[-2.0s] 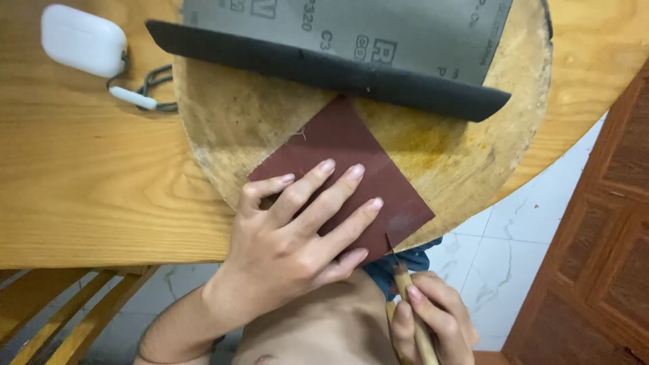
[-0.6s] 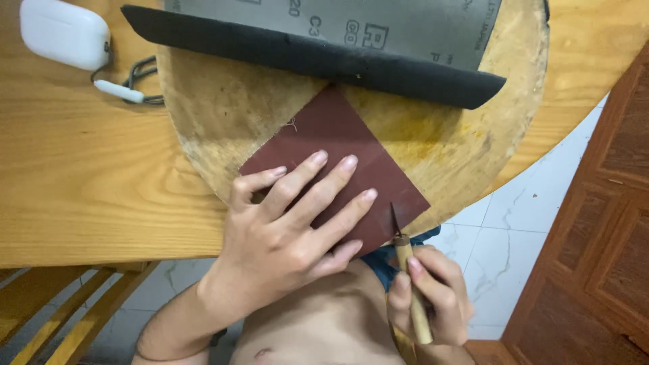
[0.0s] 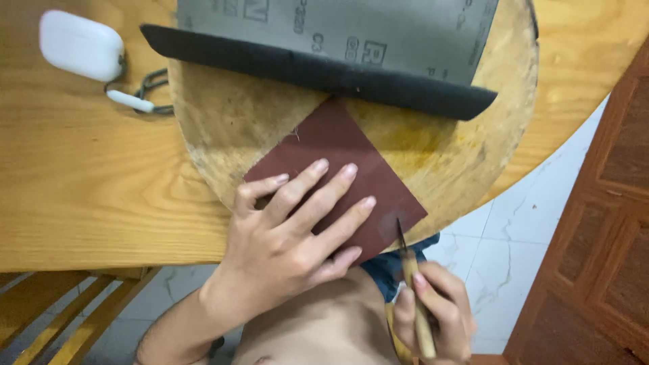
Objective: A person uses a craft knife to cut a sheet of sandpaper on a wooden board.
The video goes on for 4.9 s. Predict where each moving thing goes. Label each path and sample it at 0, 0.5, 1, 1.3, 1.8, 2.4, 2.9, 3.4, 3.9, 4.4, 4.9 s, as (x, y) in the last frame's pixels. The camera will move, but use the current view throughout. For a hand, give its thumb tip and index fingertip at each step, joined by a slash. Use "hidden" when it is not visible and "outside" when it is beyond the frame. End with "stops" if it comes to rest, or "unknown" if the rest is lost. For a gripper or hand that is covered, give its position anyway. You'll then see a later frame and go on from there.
craft knife with wooden handle: (415, 288) (417, 281) (422, 278) (423, 283) (426, 276) (430, 274) (429, 261) (430, 268) (431, 270) (426, 277) (424, 273)
right hand: (407, 291)/(416, 279) (411, 285)/(421, 275) (414, 280)/(425, 270) (416, 284)/(427, 275) (420, 278)/(431, 269) (424, 273)/(435, 266) (427, 268)/(436, 259) (426, 269)/(434, 263) (428, 272)/(436, 262) (423, 278)/(432, 269) (418, 276)/(429, 265)

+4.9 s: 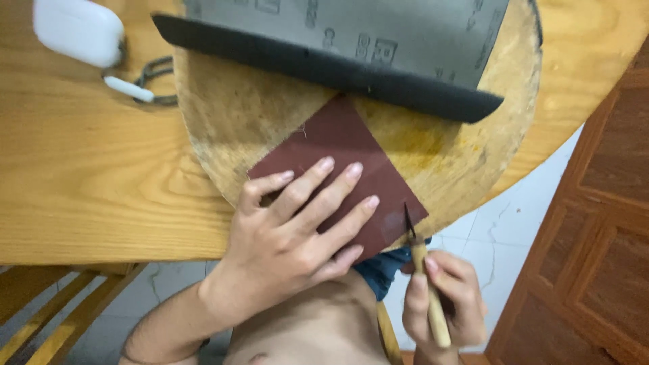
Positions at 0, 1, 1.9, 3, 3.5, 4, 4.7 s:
craft knife with wooden handle: (425, 274) (419, 277) (408, 290) (411, 290) (419, 300) (409, 285) (408, 274)
right hand: (419, 277)/(429, 266) (414, 279)/(423, 270) (400, 295)/(409, 283) (407, 297)/(416, 284) (414, 299)/(420, 287) (407, 287)/(416, 276) (404, 278)/(414, 268)

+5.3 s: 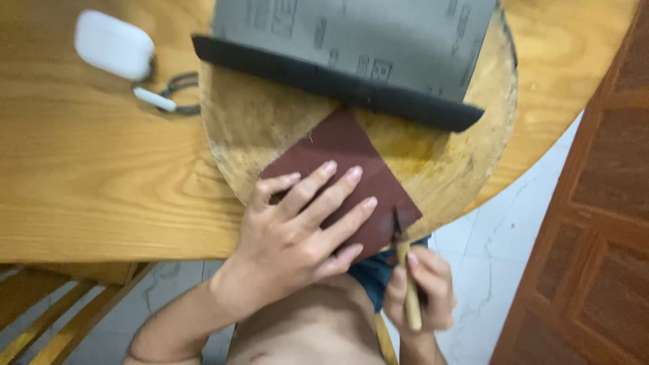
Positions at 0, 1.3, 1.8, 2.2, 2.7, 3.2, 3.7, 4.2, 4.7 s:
craft knife with wooden handle: (406, 268) (413, 280) (409, 271) (405, 276) (406, 274) (405, 272) (421, 267) (409, 269) (421, 270)
right hand: (401, 271)/(410, 262) (408, 279)/(417, 274) (407, 272)/(414, 263) (400, 279)/(411, 272) (396, 274)/(409, 266) (396, 275)/(408, 268) (423, 271)/(427, 259) (398, 272)/(410, 264) (422, 275)/(429, 264)

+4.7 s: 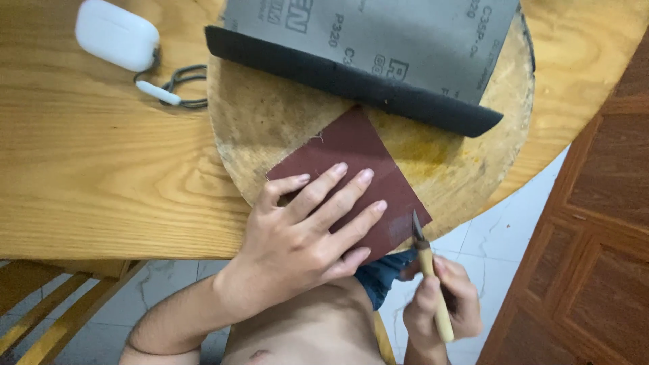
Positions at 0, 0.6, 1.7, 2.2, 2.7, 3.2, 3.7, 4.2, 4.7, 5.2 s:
craft knife with wooden handle: (429, 274) (419, 268) (456, 277) (443, 276) (449, 289) (420, 285) (416, 279) (416, 282) (415, 283) (421, 281)
left hand: (372, 239)/(379, 208) (374, 238)/(383, 205) (373, 237)/(381, 209) (380, 246)/(384, 224) (384, 235)/(385, 218) (376, 229)/(378, 213) stops
right hand: (430, 279)/(437, 268) (411, 272)/(422, 265) (481, 284)/(458, 270) (470, 262)/(448, 278) (463, 296)/(452, 281) (418, 286)/(422, 278) (411, 286)/(418, 275) (411, 290)/(417, 278) (409, 290)/(417, 276) (417, 287)/(427, 272)

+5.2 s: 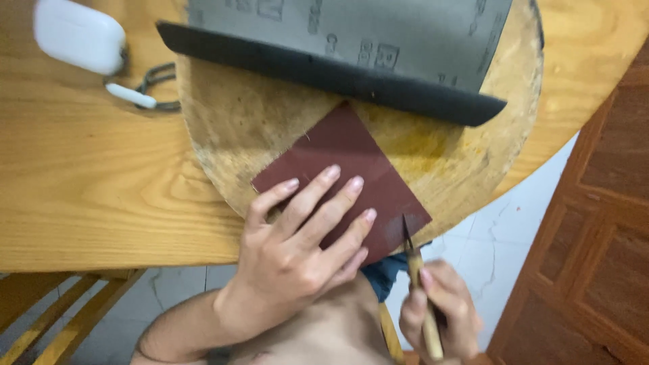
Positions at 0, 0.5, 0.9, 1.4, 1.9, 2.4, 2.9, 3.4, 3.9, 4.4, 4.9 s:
craft knife with wooden handle: (420, 285) (425, 282) (432, 277) (438, 273) (446, 278) (443, 279) (478, 270) (457, 279) (449, 292) (450, 304) (450, 310)
left hand: (364, 235)/(367, 221) (365, 235)/(366, 221) (366, 236)/(367, 221) (364, 235)/(366, 222) (365, 234)/(368, 220) (365, 234)/(368, 221) (368, 236)/(375, 222) (379, 256)/(388, 239) (437, 325)/(458, 302) (432, 329)/(458, 302) (421, 319)/(441, 298)
right hand: (416, 292)/(426, 276) (423, 287)/(432, 274) (432, 280)/(439, 269) (440, 275)/(447, 263) (445, 281)/(453, 272) (441, 284)/(449, 276) (495, 263)/(486, 283) (484, 263)/(466, 275) (485, 278)/(461, 287) (492, 289)/(463, 300) (491, 295)/(465, 309)

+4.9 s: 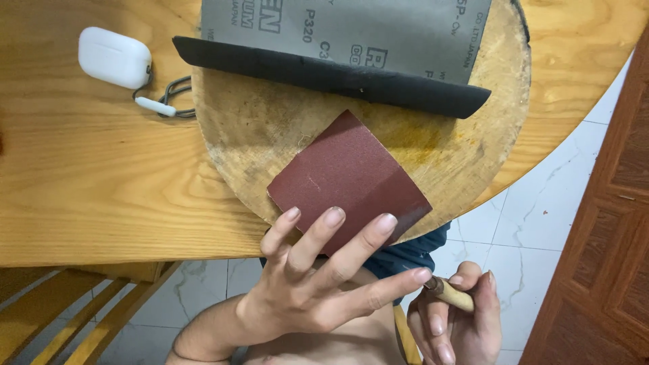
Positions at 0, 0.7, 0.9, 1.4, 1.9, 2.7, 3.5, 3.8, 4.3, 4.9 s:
craft knife with wooden handle: (446, 292) (443, 299) (453, 316) (435, 363) outside (406, 364) (387, 364) (402, 364) (397, 354) (395, 354)
left hand: (408, 291)/(424, 268) (344, 324)/(340, 296) (325, 334)/(341, 296) (401, 358)/(407, 330) outside/(393, 343) outside/(366, 323) (331, 333)/(349, 335) (279, 354)/(328, 345) (349, 360)/(361, 331) (339, 355)/(359, 333)
right hand: (488, 277)/(459, 288) (485, 279)/(454, 293) (485, 310)/(457, 304) outside/(445, 352) outside outside outside outside outside outside

